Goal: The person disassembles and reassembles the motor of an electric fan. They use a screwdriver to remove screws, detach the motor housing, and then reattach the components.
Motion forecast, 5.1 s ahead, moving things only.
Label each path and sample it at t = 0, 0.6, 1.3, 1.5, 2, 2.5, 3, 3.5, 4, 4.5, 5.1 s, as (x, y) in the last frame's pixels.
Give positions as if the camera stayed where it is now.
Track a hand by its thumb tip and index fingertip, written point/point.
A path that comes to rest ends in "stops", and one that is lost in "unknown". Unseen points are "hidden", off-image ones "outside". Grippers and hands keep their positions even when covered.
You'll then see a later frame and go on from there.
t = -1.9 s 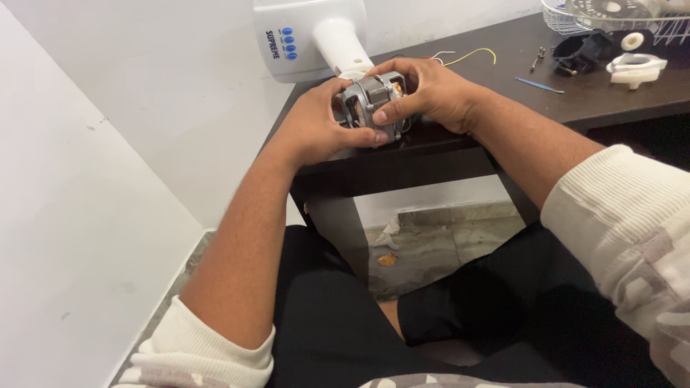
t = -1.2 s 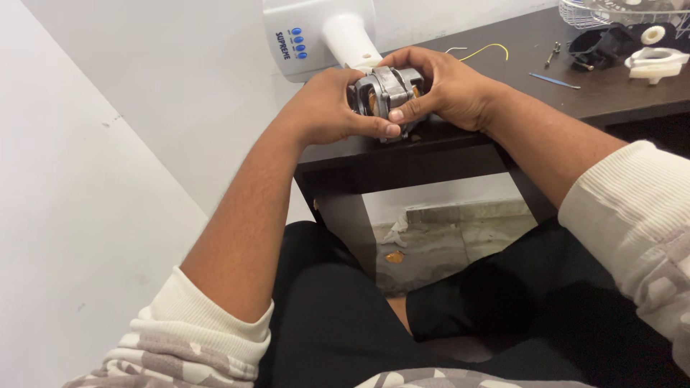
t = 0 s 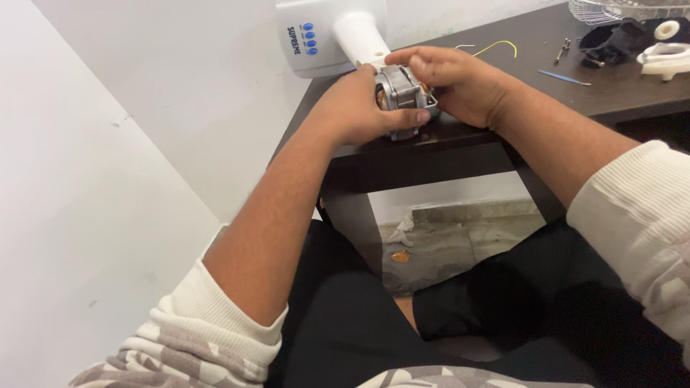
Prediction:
metal fan motor: (403, 99) (398, 96) (399, 92) (399, 92) (399, 96) (397, 97) (399, 100) (427, 97) (434, 86) (427, 83) (436, 72)
white fan stand with blue buttons: (341, 28) (338, 26) (343, 25) (344, 22) (343, 21) (340, 11) (337, 17) (322, 30) (273, 58) (267, 99) (269, 94)
green-handled screwdriver: (434, 112) (434, 112) (434, 112) (434, 112) (434, 112) (434, 112) (434, 112) (434, 112) (434, 112) (455, 77) (479, 37)
left hand: (423, 125)/(379, 87) (425, 113)/(371, 77) (422, 91)/(369, 75) (420, 91)/(368, 78) (419, 94)/(367, 74) (370, 116)/(396, 55) (413, 42)/(424, 73) (444, 21)/(447, 65) outside/(441, 52) outside/(422, 58) (415, 10)/(428, 36)
right hand: (412, 65)/(387, 64) (409, 70)/(398, 67) (416, 61)/(401, 67) (416, 64)/(406, 67) (419, 57)/(414, 65) (423, 65)/(420, 64) (465, 45)/(459, 39) (465, 45)/(455, 47) (472, 38)/(452, 45) (463, 92)/(455, 81) (502, 22)/(515, 17)

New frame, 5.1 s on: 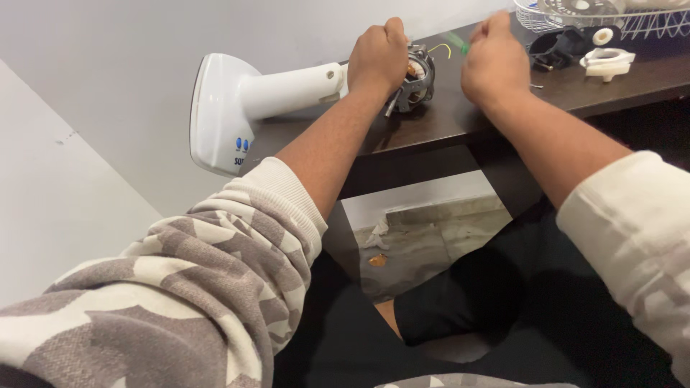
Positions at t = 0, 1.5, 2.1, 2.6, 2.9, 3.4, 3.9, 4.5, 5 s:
metal fan motor: (413, 80) (403, 77) (405, 74) (408, 75) (410, 74) (417, 72) (421, 67) (421, 62) (422, 58)
white fan stand with blue buttons: (253, 101) (255, 100) (254, 95) (223, 62) (211, 69) (219, 72) (228, 58) (241, 74) (246, 74)
green-handled screwdriver: (458, 42) (436, 19) (438, 19) (442, 20) (441, 20) (450, 23) (463, 26) (472, 15) (460, 28)
white wing knob screw: hidden hidden hidden hidden hidden (335, 95) (338, 86) (341, 86) (348, 80)
left hand: (392, 23)/(404, 47) (280, 80)/(277, 92) (306, 69)/(315, 74) (311, 41)/(309, 62) (312, 45)/(308, 61) (313, 69)/(297, 69) (318, 56)/(306, 64) (317, 68)/(317, 69) (323, 72)/(320, 74)
right hand: (470, 34)/(480, 30) (393, 86)/(419, 44) (395, 82)/(418, 48) (403, 79)/(413, 51) (402, 75)/(412, 51) (406, 66)/(417, 57) (413, 56)/(422, 58) (413, 53)/(440, 36) (418, 48)/(440, 29)

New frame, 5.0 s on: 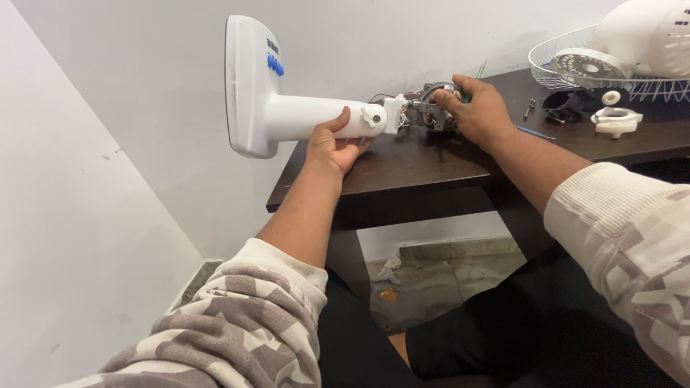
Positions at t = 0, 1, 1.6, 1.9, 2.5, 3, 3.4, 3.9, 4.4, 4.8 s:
metal fan motor: (439, 107) (425, 101) stops
white fan stand with blue buttons: (275, 108) (262, 116) (262, 117) (265, 113) (268, 117) (266, 115) (265, 116) (267, 112) (270, 111) (271, 106)
green-handled screwdriver: (474, 82) (454, 120) (472, 123) stops
right hand: (435, 95)/(456, 78) (452, 128)/(466, 119) (387, 105)/(380, 137) (369, 109)/(363, 127) (370, 105)/(367, 114) (369, 108)/(367, 117) (367, 122)/(376, 128) (392, 108)/(389, 127) (370, 109)/(379, 144) (371, 128)/(382, 125)

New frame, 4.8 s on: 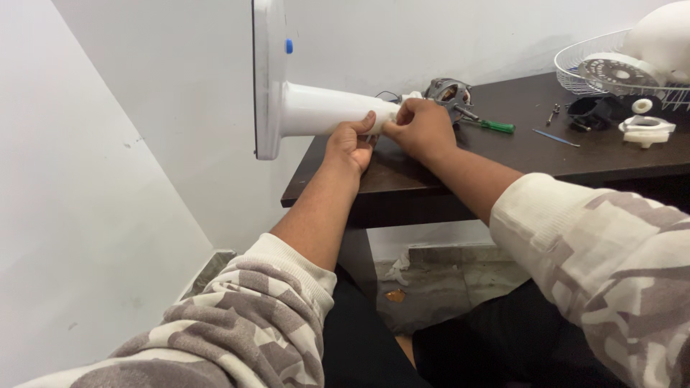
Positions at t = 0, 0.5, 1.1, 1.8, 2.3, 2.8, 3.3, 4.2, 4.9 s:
right hand: (388, 126)/(399, 124) (396, 113)/(404, 119) (388, 126)/(386, 115) (399, 116)/(394, 119) (397, 121)/(391, 116) (382, 121)/(392, 123) (387, 131)/(385, 128) (408, 113)/(409, 101) (393, 128)/(398, 89)

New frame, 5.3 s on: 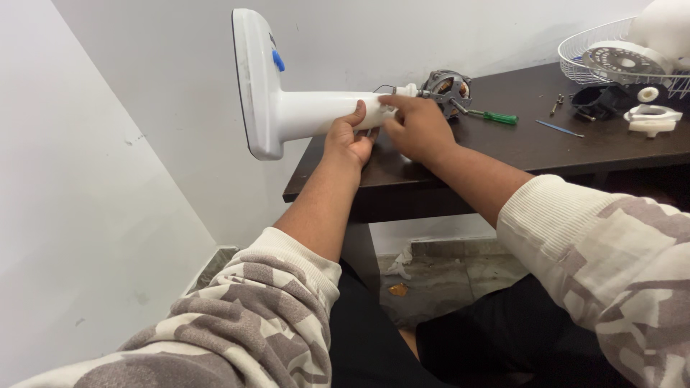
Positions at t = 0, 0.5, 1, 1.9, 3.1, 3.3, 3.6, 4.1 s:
green-handled screwdriver: (493, 116) (493, 116) (493, 116) (493, 116) (493, 116) (493, 116) (493, 116) (478, 112)
white wing knob screw: (387, 110) (381, 107) (382, 105) (388, 112) (499, 103) (510, 102) (518, 99) (518, 99)
right hand: (390, 121)/(380, 105) (383, 124)/(373, 122) (388, 117)/(382, 116) (380, 116)/(386, 107) (517, 79)/(518, 74) (519, 96)/(517, 89) (513, 93)/(512, 86) (474, 121)/(488, 114)

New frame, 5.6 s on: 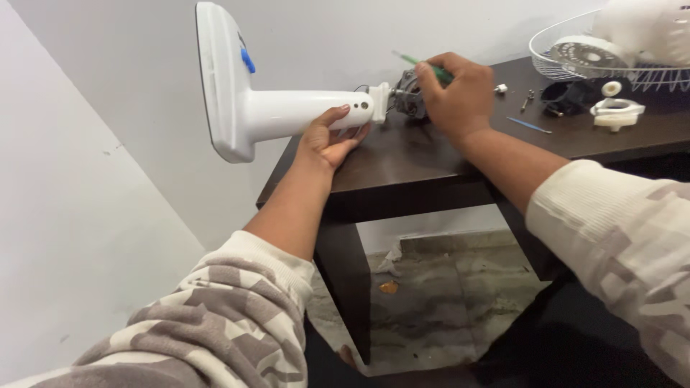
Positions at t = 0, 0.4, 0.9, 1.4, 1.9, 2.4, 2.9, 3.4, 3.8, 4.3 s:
white fan stand with blue buttons: (252, 106) (258, 107) (265, 107) (265, 106) (259, 100) (261, 98) (262, 95) (265, 93) (267, 88) (268, 88)
green-handled screwdriver: (427, 68) (394, 98) (398, 106) (403, 102) stops
left hand: (345, 109)/(340, 106) (351, 105)/(356, 103) (356, 110)/(358, 106) (360, 108)/(356, 103) (354, 94)/(353, 96) (357, 99)/(354, 98) (358, 100)/(357, 97) (354, 98)/(353, 101) stops
right hand: (420, 64)/(426, 65) (380, 92)/(384, 91) (388, 96)/(391, 105) (390, 91)/(392, 102) (387, 91)/(394, 105) (389, 105)/(397, 100) (387, 95)/(397, 107) (382, 106)/(391, 103) (395, 94)/(402, 107) (387, 106)/(395, 98)

